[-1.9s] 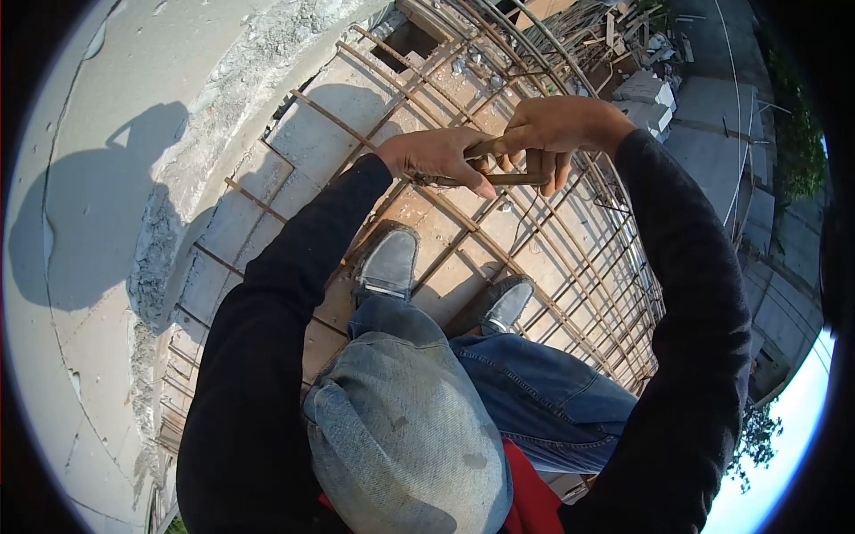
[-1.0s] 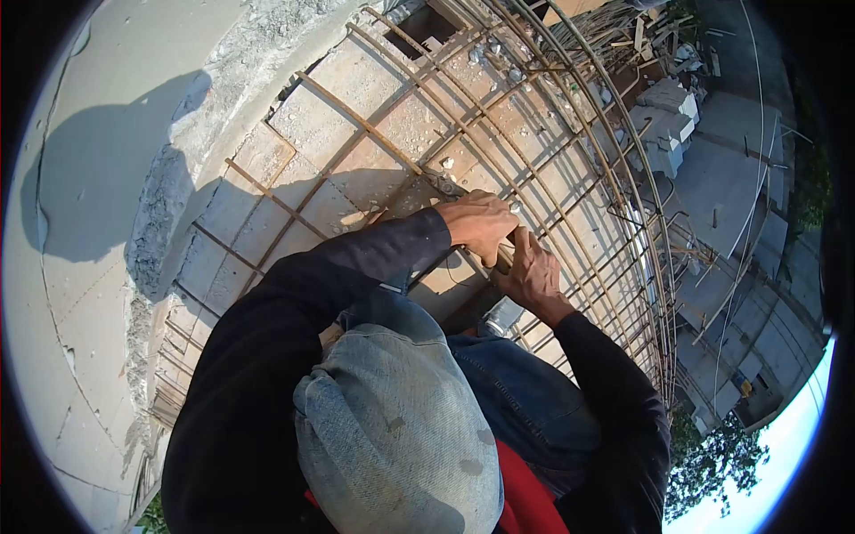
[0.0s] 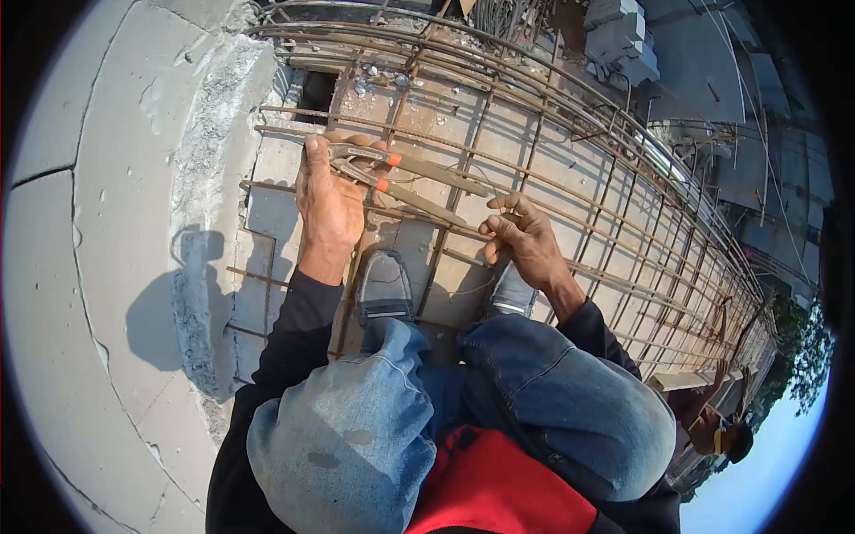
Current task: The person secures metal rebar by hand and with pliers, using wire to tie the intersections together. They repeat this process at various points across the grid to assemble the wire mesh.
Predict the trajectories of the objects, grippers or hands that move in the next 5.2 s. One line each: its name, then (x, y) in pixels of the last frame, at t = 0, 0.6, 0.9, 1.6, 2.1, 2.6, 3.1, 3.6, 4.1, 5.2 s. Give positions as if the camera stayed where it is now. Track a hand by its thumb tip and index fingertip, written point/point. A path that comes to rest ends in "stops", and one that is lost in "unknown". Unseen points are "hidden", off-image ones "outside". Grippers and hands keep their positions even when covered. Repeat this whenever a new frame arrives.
long-handled pliers with orange bands: (395, 179) (403, 253) (449, 229) (494, 207) stops
thin tie wire: (478, 271) (355, 194) (346, 208) (439, 27) (373, 219) (319, 239) (328, 220) (327, 225) (350, 222) (366, 181)
left hand: (310, 143)/(348, 136) (358, 195)/(378, 199) (370, 210)/(378, 219) (400, 78)/(395, 57) (342, 234)/(349, 230) (299, 258)/(308, 243) (324, 240)/(332, 221) (326, 243)/(339, 217) (346, 229)/(349, 218) (369, 178)/(366, 166)
right hand: (495, 217)/(494, 202) (421, 264)/(426, 248) (473, 234)/(481, 236) (524, 30)/(522, 11) (403, 190)/(379, 178) (431, 175)/(424, 149) (403, 195)/(393, 184) (396, 201)/(395, 195) (389, 203)/(399, 193) (384, 218)/(382, 208)

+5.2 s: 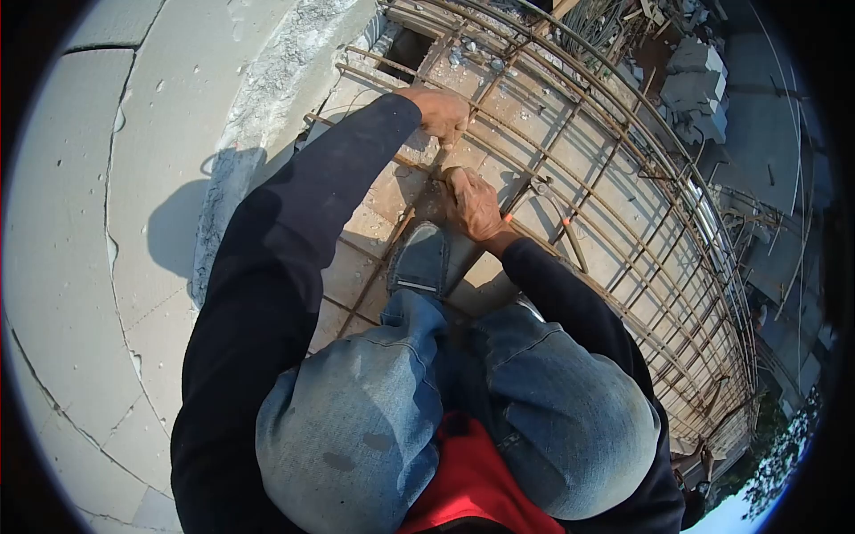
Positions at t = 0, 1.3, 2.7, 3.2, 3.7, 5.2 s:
long-handled pliers with orange bands: (542, 215) hidden (686, 94) (440, 199) (494, 176) (459, 187)
thin tie wire: (442, 150) (401, 171) (444, 241) (407, 213) (380, 203) hidden
left hand: (442, 148)/(442, 136) (389, 158)/(398, 162) (446, 198)/(452, 205) (436, 202)/(452, 210) (403, 199)/(420, 210) (493, 200)/(466, 144)
right hand: (446, 192)/(448, 181) (437, 189)/(430, 178) (696, 146)/(693, 131) (462, 212)/(476, 199) (510, 199)/(503, 177) (484, 186)/(490, 172)

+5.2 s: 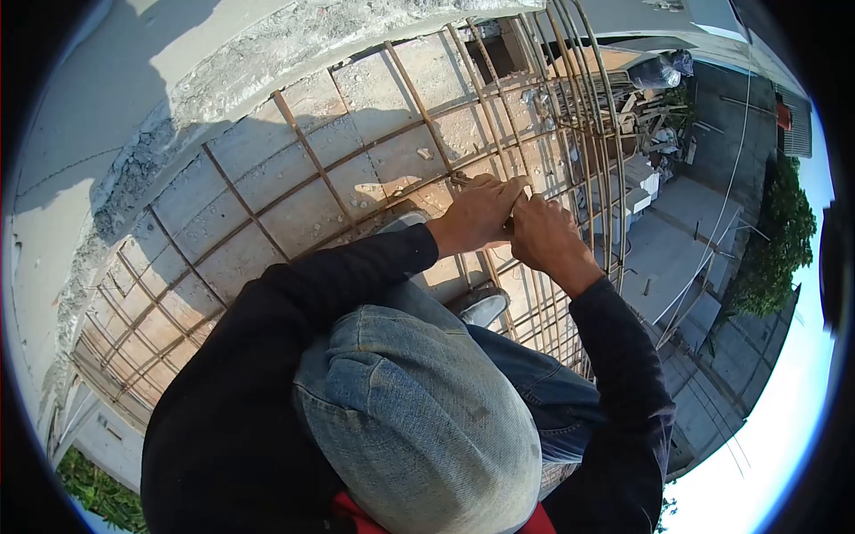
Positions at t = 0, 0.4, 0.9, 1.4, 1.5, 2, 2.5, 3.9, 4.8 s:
long-handled pliers with orange bands: (497, 208) (497, 174) (499, 181) (513, 189) (506, 180) (522, 252) (530, 281) (569, 287) hidden
thin tie wire: hidden (471, 215) (471, 215) (471, 215) (476, 216) (502, 222) (482, 230) (497, 283) (409, 240)
left hand: (512, 232)/(523, 181) (517, 200)/(513, 196) (519, 191)/(517, 183) (522, 210)/(519, 196) (521, 193)/(514, 197) (538, 255)/(516, 256) (496, 238)/(486, 240) (499, 288)/(477, 293) (331, 228)/(342, 209)
right hand: (522, 222)/(529, 213) (539, 170)/(528, 145) (534, 166)/(525, 145) (537, 198)/(539, 174) (531, 187)/(536, 163) (550, 293)/(530, 290) (518, 319)/(504, 298) (560, 301)/(573, 280) (478, 240)/(464, 215)

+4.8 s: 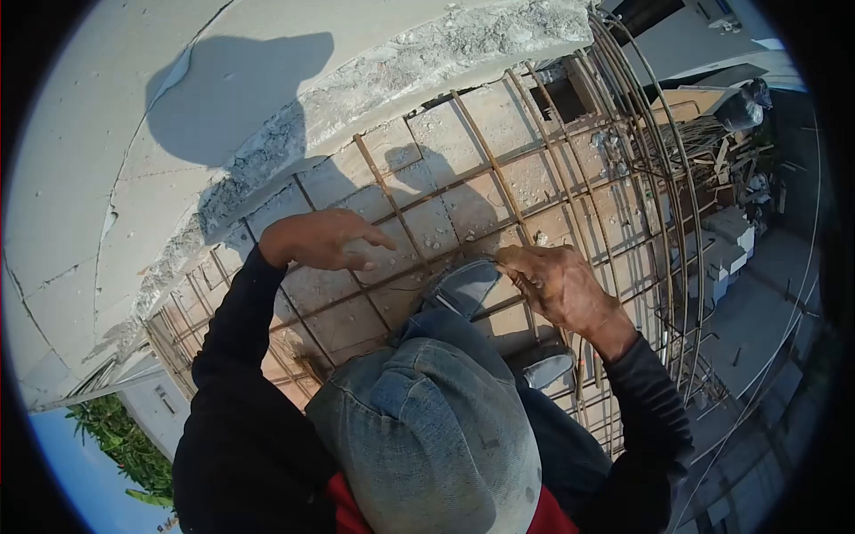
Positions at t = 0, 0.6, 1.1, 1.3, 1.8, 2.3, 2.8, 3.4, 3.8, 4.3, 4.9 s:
thin tie wire: (434, 271) (475, 238) (452, 206) (455, 207) (475, 200) (490, 192) (498, 195) (492, 187) (490, 190) (492, 186) (496, 167)
left hand: (384, 258)/(399, 243) (450, 252)/(464, 251) (426, 233)/(439, 232) (431, 232)/(443, 231) (459, 226)/(470, 220) (475, 220)/(476, 235) (484, 210)/(478, 233) (481, 207)/(481, 230) (486, 207)/(482, 228) (485, 208)/(479, 223) (490, 181)/(481, 187)
right hand: (521, 283)/(505, 256) (509, 237)/(508, 223) (544, 157)/(546, 146) (533, 153)/(534, 144) (520, 140)/(519, 143) (512, 141)/(517, 135) (511, 137)/(512, 137) (507, 136)/(514, 137) (513, 135)/(510, 138) (507, 141)/(515, 136) (501, 170)/(503, 168)

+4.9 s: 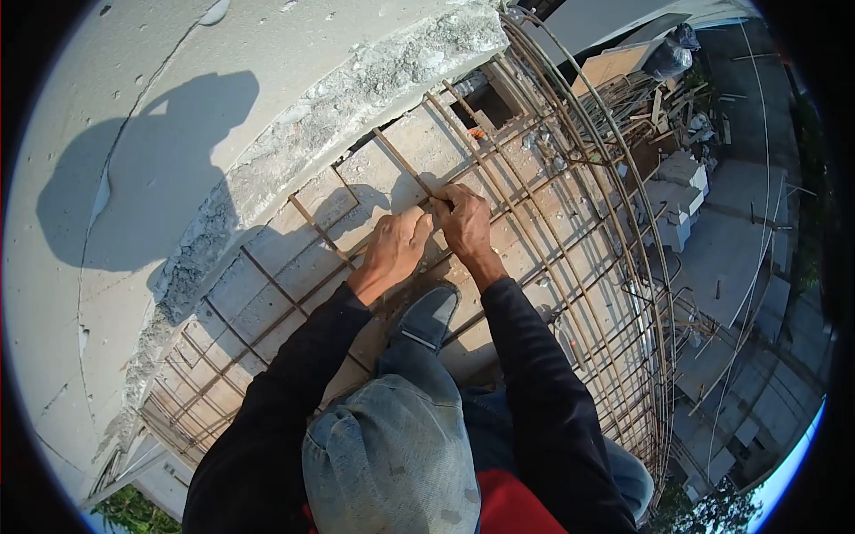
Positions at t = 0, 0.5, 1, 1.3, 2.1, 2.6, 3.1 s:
long-handled pliers with orange bands: (572, 342) (572, 342) (572, 342) (572, 342) (572, 342) (587, 348) (481, 218)
thin tie wire: (430, 207) (404, 198) (448, 195) (493, 251) (387, 245) (365, 232) (421, 218)
left hand: (428, 216)/(421, 222) (447, 171)/(441, 172) (548, 100)/(527, 89) (456, 110)/(450, 114) (422, 209)/(415, 211) (429, 215)/(429, 210) (427, 217)/(433, 220)
right hand: (437, 200)/(438, 196) (415, 199)/(416, 192) (422, 185)/(421, 180) (444, 189)/(458, 184) (559, 363)/(576, 345) (587, 374)/(592, 352) (507, 249)/(495, 220)

